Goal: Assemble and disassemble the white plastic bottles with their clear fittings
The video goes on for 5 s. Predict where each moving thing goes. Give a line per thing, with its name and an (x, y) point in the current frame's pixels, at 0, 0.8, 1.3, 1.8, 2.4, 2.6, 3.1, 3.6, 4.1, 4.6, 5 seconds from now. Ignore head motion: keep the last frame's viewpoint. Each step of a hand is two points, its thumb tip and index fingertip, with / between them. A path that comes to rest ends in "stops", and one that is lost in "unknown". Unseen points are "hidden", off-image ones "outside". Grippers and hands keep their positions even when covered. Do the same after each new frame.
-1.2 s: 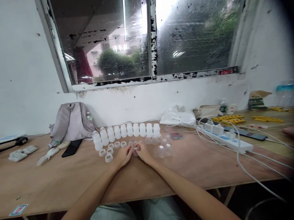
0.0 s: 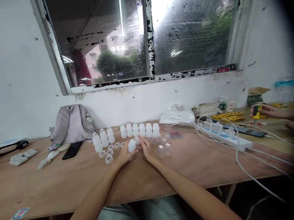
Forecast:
clear dome cap: hidden hidden hidden hidden hidden hidden (144, 142) (142, 143) (140, 142) (139, 137) (134, 137)
left hand: (136, 149)/(132, 141) (134, 153)/(132, 145) (135, 155)/(133, 145) (135, 152)/(133, 144) (135, 152)/(133, 142) (135, 152)/(132, 143) (136, 153)/(134, 145) (136, 154)/(136, 146) (136, 153)/(134, 145) (137, 149)/(136, 142) (137, 149)/(134, 137)
right hand: (141, 140)/(137, 135) (138, 142)/(138, 141) (140, 140)/(143, 147) (136, 144)/(135, 144) (139, 143)/(141, 143) (156, 148)/(156, 145) (147, 137)/(147, 136) (142, 140)/(142, 142) (139, 140)/(140, 142) (137, 136)/(137, 137) (133, 140)/(132, 134)

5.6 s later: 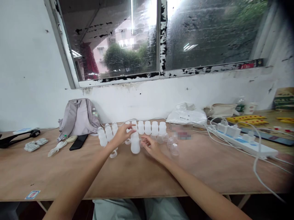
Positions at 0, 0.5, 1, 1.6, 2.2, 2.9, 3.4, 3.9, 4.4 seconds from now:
white plastic bottle: (135, 144) (116, 133) (118, 134) (122, 129) stops
screw ring with clear nipple: (135, 134) hidden hidden (121, 124) stops
white screw ring: (128, 141) (128, 141) (128, 141) (128, 140) (138, 150) (139, 151) (140, 147) (143, 146) (146, 143)
clear silicone nipple: hidden hidden hidden (141, 151) (140, 149) (141, 150) (140, 144) (144, 145) (146, 142)
clear dome cap: (135, 130) hidden hidden (121, 122) stops
left hand: (135, 129)/(135, 125) (122, 119)/(122, 118) (123, 123)/(122, 120) (130, 141)/(130, 140) (143, 153)/(142, 147) (142, 150)/(141, 147) (136, 141)/(138, 143) (142, 145)/(143, 146) (131, 128)/(128, 123)
right hand: (142, 142)/(140, 137) (144, 141)/(142, 139) (147, 142)/(146, 139) (140, 149)/(140, 147) (147, 142)/(145, 141) (147, 146)/(144, 142) (142, 146)/(142, 146) (145, 146)/(144, 144) (148, 143)/(143, 140)

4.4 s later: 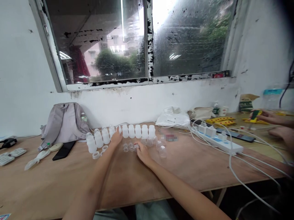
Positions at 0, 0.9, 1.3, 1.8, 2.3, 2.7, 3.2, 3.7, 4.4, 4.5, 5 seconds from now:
white plastic bottle: (119, 130) (131, 149) (129, 153) (129, 154) (128, 153) (130, 150) (129, 147) (129, 146) (131, 150) stops
white screw ring: (136, 147) (136, 144) (134, 146) (134, 148) (132, 146) (133, 145) (131, 143) (131, 142) (135, 145) stops
clear silicone nipple: (136, 145) (137, 142) (136, 144) (136, 146) (134, 143) (134, 143) (132, 141) (132, 140) (136, 142) (136, 141) hidden
clear dome cap: hidden hidden hidden hidden hidden hidden hidden (143, 144) (137, 141) stops
left hand: (122, 132)/(119, 127) (136, 154)/(135, 145) (135, 155)/(135, 150) (136, 157)/(136, 150) (135, 155)/(134, 150) (136, 154)/(134, 147) (133, 151)/(130, 144) (133, 150)/(129, 144) (136, 155)/(133, 149) stops
right hand: (138, 147)/(133, 144) (139, 141)/(138, 137) (137, 144)/(136, 141) (138, 140)/(141, 146) (135, 144)/(134, 144) (133, 145)/(132, 144) (136, 142)/(135, 138) (142, 140)/(142, 137) (138, 138)/(137, 137) (138, 138)/(137, 138) (137, 140)/(136, 141)

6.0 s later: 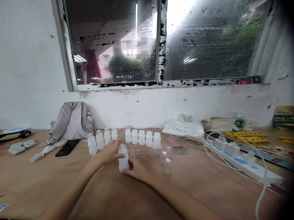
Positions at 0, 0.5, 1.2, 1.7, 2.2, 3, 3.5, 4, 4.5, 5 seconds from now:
white plastic bottle: (124, 161) (123, 137) stops
white screw ring: (123, 151) (122, 130) stops
white screw ring: (112, 150) (112, 150) (112, 150) (112, 150) (112, 151) (127, 164) (127, 158) (130, 157) stops
clear silicone nipple: hidden (133, 156) (133, 156) (133, 156) (131, 157) (129, 161) (128, 157) (131, 155) stops
clear dome cap: (122, 147) (122, 128) stops
left hand: (124, 158)/(122, 145) (124, 128)/(122, 123) (123, 129)/(121, 127) (124, 129)/(121, 123) (116, 155)/(114, 150) (134, 169)/(130, 161) (127, 155)/(126, 157) (128, 154)/(130, 153) (129, 162)/(133, 155) (129, 163)/(134, 154)
right hand: (124, 171)/(123, 163) (135, 155)/(137, 146) (141, 152)/(138, 149) (135, 158)/(134, 157) (133, 161)/(132, 158) (135, 161)/(128, 159) (133, 163)/(127, 153) (132, 156)/(132, 155) (134, 156)/(133, 153) (134, 156)/(133, 152)

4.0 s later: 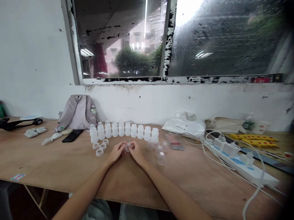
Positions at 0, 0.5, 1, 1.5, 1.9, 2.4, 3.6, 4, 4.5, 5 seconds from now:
white plastic bottle: (128, 129) (128, 129) (128, 129) (128, 129) (128, 129) (128, 129) (127, 138) (132, 143) (131, 145) (133, 146)
white screw ring: (127, 147) (128, 147) (129, 147) (128, 145) (129, 145) (130, 145) hidden (137, 139) (136, 140) (138, 143)
clear silicone nipple: (128, 145) (129, 145) (130, 145) (129, 144) (130, 144) (131, 143) hidden (139, 137) (138, 139) (140, 142)
left hand: (126, 145)/(128, 144) (126, 151)/(130, 146) (126, 152)/(131, 145) (128, 146)/(129, 146) (128, 148)/(129, 147) (130, 146)/(130, 145) (129, 136)/(128, 131) (136, 145)/(133, 138) (135, 144)/(133, 140) (137, 149)/(136, 142)

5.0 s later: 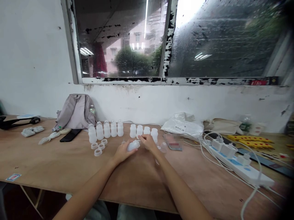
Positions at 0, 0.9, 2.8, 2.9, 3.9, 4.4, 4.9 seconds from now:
white screw ring: (137, 144) (136, 143) (139, 143) (138, 142) (138, 142) (136, 143) (132, 135)
clear dome cap: hidden hidden (140, 137) (140, 137) (138, 135) (136, 136) (134, 131)
left hand: (136, 149)/(134, 142) (136, 149)/(134, 143) (137, 150)/(138, 145) (138, 151)/(138, 144) (137, 151)/(137, 146) (137, 152)/(136, 148) (124, 148)/(126, 140)
right hand: (139, 136)/(143, 142) (134, 142)/(133, 141) (137, 134)/(140, 137) (137, 134)/(141, 138) (136, 135)/(136, 135) (135, 136)/(134, 135) (133, 131)/(132, 129)

